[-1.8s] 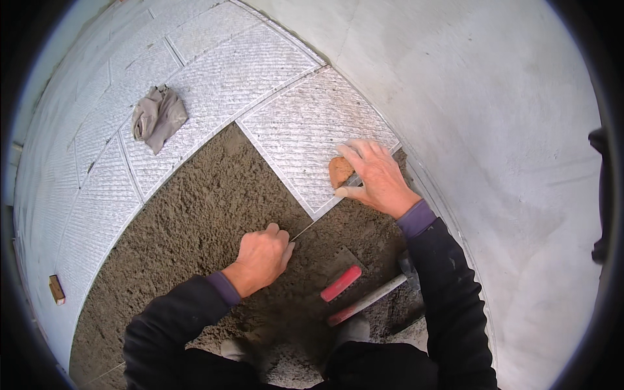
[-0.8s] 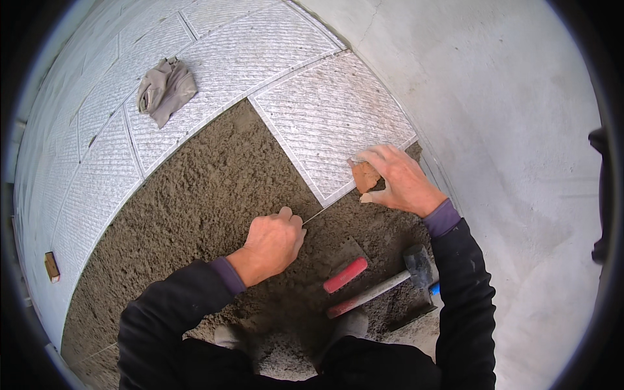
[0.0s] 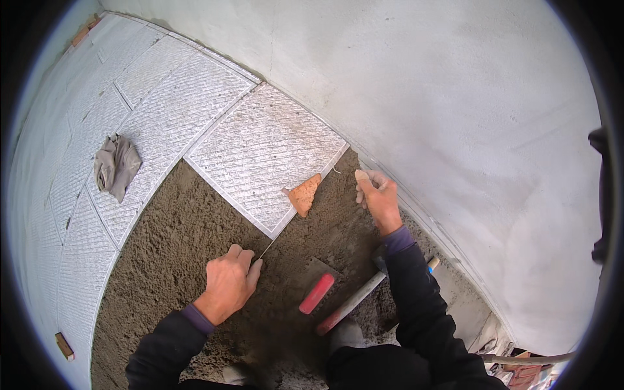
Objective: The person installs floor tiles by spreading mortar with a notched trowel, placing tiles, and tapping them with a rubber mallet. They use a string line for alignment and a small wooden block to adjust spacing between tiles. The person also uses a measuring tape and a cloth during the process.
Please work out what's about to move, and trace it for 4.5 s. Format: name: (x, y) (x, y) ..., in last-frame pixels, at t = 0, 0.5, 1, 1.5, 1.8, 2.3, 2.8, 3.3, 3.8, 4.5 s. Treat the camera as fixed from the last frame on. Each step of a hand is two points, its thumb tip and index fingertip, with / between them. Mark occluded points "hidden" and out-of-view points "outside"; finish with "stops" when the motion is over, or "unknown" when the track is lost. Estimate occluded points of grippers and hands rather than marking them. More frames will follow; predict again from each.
left hand: (259, 263)/(249, 265) (262, 266)/(251, 270) (259, 268)/(255, 271) (262, 268)/(257, 271) (261, 263)/(248, 267) (256, 269)/(250, 272) (259, 268)/(250, 271) (256, 269)/(251, 272) (265, 265)/(251, 270) (221, 200)/(203, 173)
right hand: (357, 172)/(357, 177) (344, 148)/(349, 161) (347, 143)/(354, 147) (344, 143)/(353, 146) (349, 140)/(356, 148) (333, 186)/(332, 199) (307, 195)/(317, 218) (308, 193)/(313, 212) (320, 191)/(320, 211) (319, 247)/(314, 244)

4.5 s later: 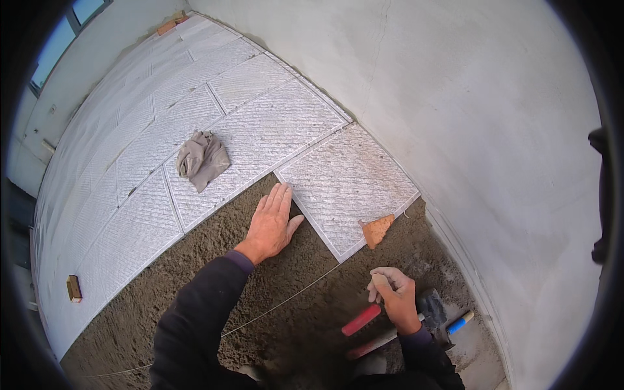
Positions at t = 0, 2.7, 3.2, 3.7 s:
left hand: (300, 217)/(289, 189) (170, 281)/(166, 275) (121, 301)/(118, 301) (121, 309)/(119, 307)

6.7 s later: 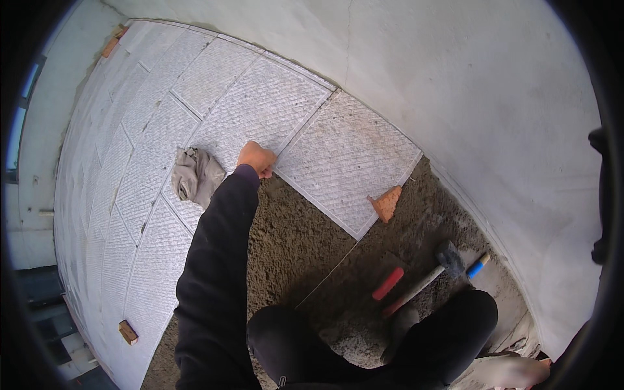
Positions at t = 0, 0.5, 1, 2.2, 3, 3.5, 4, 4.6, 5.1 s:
left hand: (269, 157)/(268, 164) (269, 157)/(268, 164) (326, 211)/(327, 218) (270, 187)/(270, 186) unknown

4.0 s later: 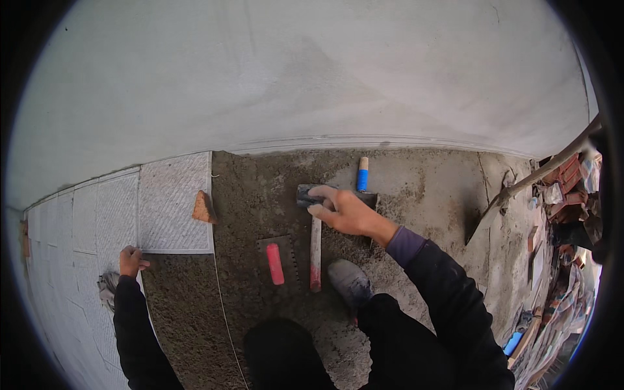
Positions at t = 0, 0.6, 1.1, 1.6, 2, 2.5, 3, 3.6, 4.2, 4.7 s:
red-handled notched trowel: (275, 261) (275, 261) (275, 261) (275, 261) (275, 261) (276, 252) (401, 241) (449, 223) (416, 226) (421, 220)
right hand: (315, 212)/(314, 195) (118, 371)/(134, 370) unknown

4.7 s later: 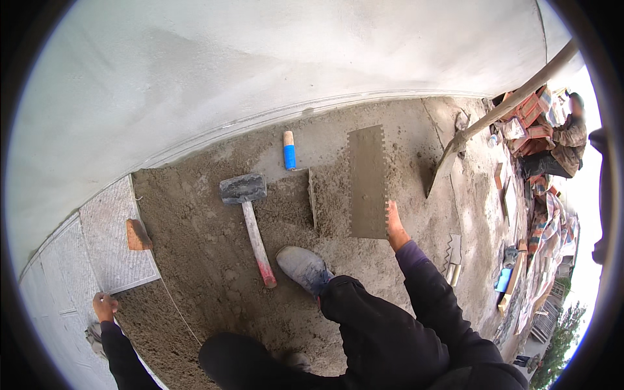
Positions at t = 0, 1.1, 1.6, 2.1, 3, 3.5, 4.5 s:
red-handled notched trowel: (369, 183) (292, 200) (103, 272) (53, 251) (65, 255) stops
left hand: (105, 293)/(107, 295) (114, 288)/(115, 289) (117, 285)/(118, 286) (123, 287)/(121, 286) (120, 288)/(120, 288) (117, 290)/(116, 290) (115, 290)/(119, 295)
right hand: (375, 190)/(366, 200) (304, 198)/(305, 210) (105, 272)/(122, 264) (71, 251)/(64, 231) (75, 239)/(72, 237) (73, 238)/(71, 231) (77, 239)/(74, 233)

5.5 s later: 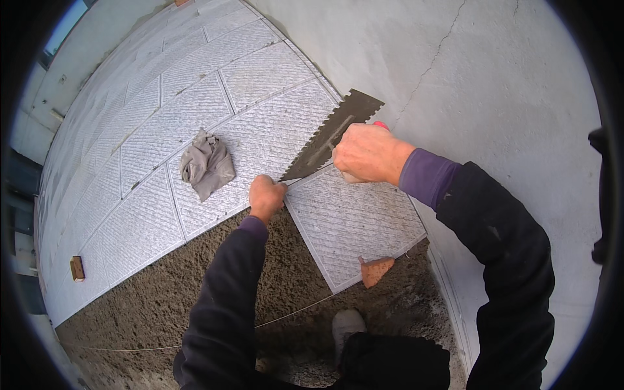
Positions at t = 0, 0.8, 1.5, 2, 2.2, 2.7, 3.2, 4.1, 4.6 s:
red-handled notched trowel: (333, 136) (326, 132) (417, 232) (429, 321) (429, 321) (407, 355) stops
left hand: (281, 187)/(278, 197) (280, 191)/(278, 192) (282, 191)/(281, 191) (269, 236)/(264, 230) (262, 307)/(268, 295) (276, 299)/(271, 272) (273, 250)/(262, 221) (257, 356)/(272, 339) (249, 357)/(260, 340)
right hand: (355, 165)/(362, 163) (352, 158)/(359, 156) (422, 279)/(435, 286) (435, 346)/(439, 352) (439, 347)/(444, 348) (401, 303)/(394, 295) (399, 313)/(384, 318) (368, 312)/(372, 301) (347, 314)/(349, 300)

